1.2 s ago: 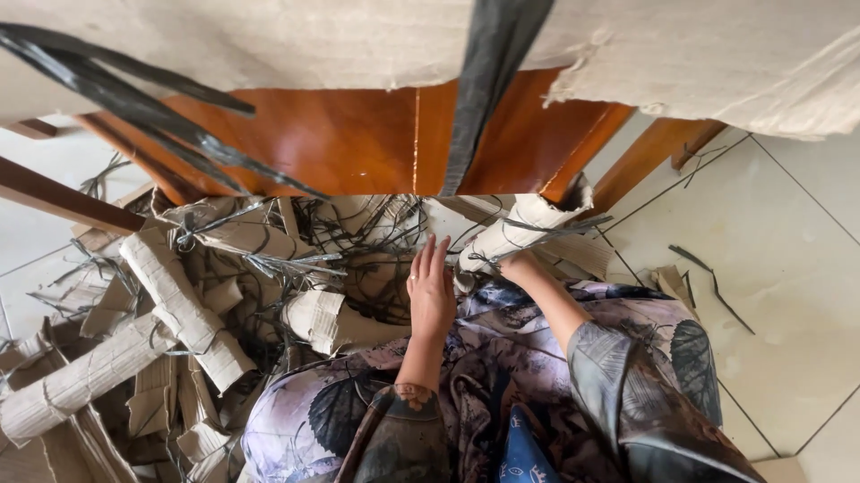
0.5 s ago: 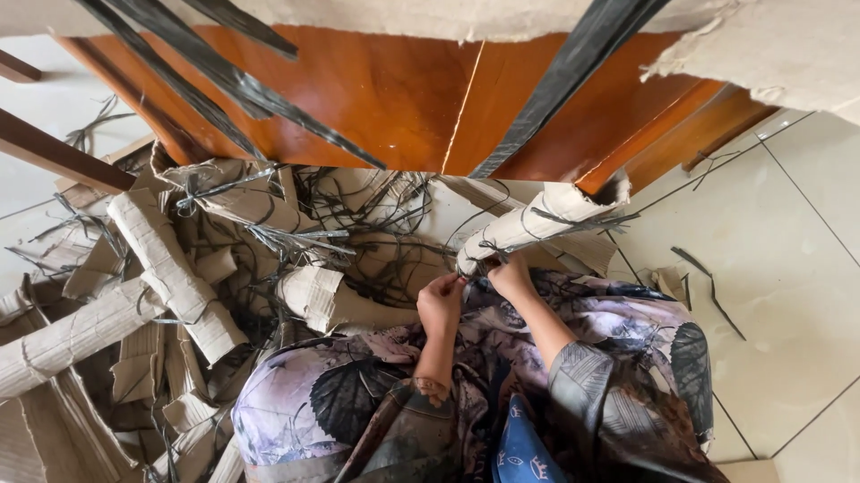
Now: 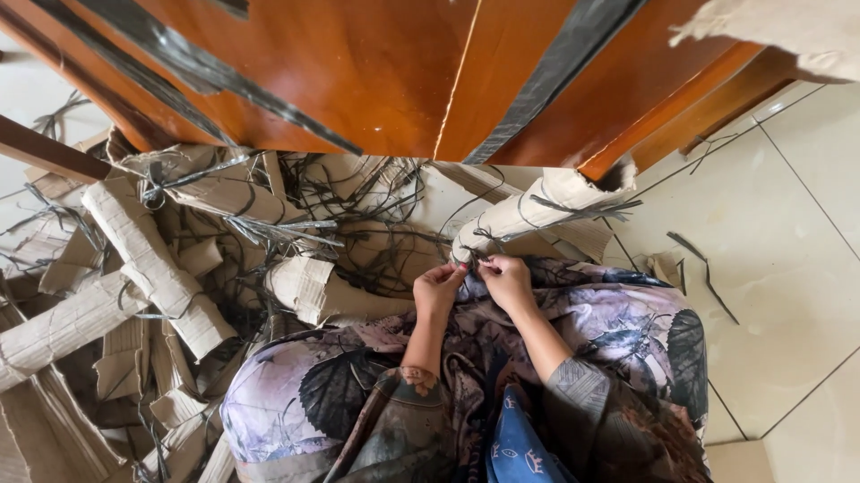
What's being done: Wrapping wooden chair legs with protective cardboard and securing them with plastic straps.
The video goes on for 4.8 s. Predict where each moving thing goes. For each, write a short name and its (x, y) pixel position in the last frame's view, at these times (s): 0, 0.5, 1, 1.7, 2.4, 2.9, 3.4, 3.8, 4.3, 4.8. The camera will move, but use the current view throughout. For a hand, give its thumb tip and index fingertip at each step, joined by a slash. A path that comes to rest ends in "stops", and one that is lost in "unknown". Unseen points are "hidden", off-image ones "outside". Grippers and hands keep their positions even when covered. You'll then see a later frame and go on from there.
left hand: (463, 270)/(458, 268) (460, 274)/(452, 269) (458, 271)/(453, 268) (456, 280)/(452, 274) (439, 280)/(441, 284) (426, 255)/(439, 256) (451, 265)/(452, 277) (462, 269)/(458, 266) (461, 275)/(455, 270) (456, 275)/(456, 272)
right hand: (480, 267)/(480, 263) (477, 290)/(471, 285) (463, 284)/(463, 282) (457, 272)/(462, 275) (454, 278)/(454, 291) (479, 273)/(482, 281) (484, 269)/(487, 267) (478, 286)/(476, 288) (467, 282)/(473, 284) (459, 277)/(467, 269)

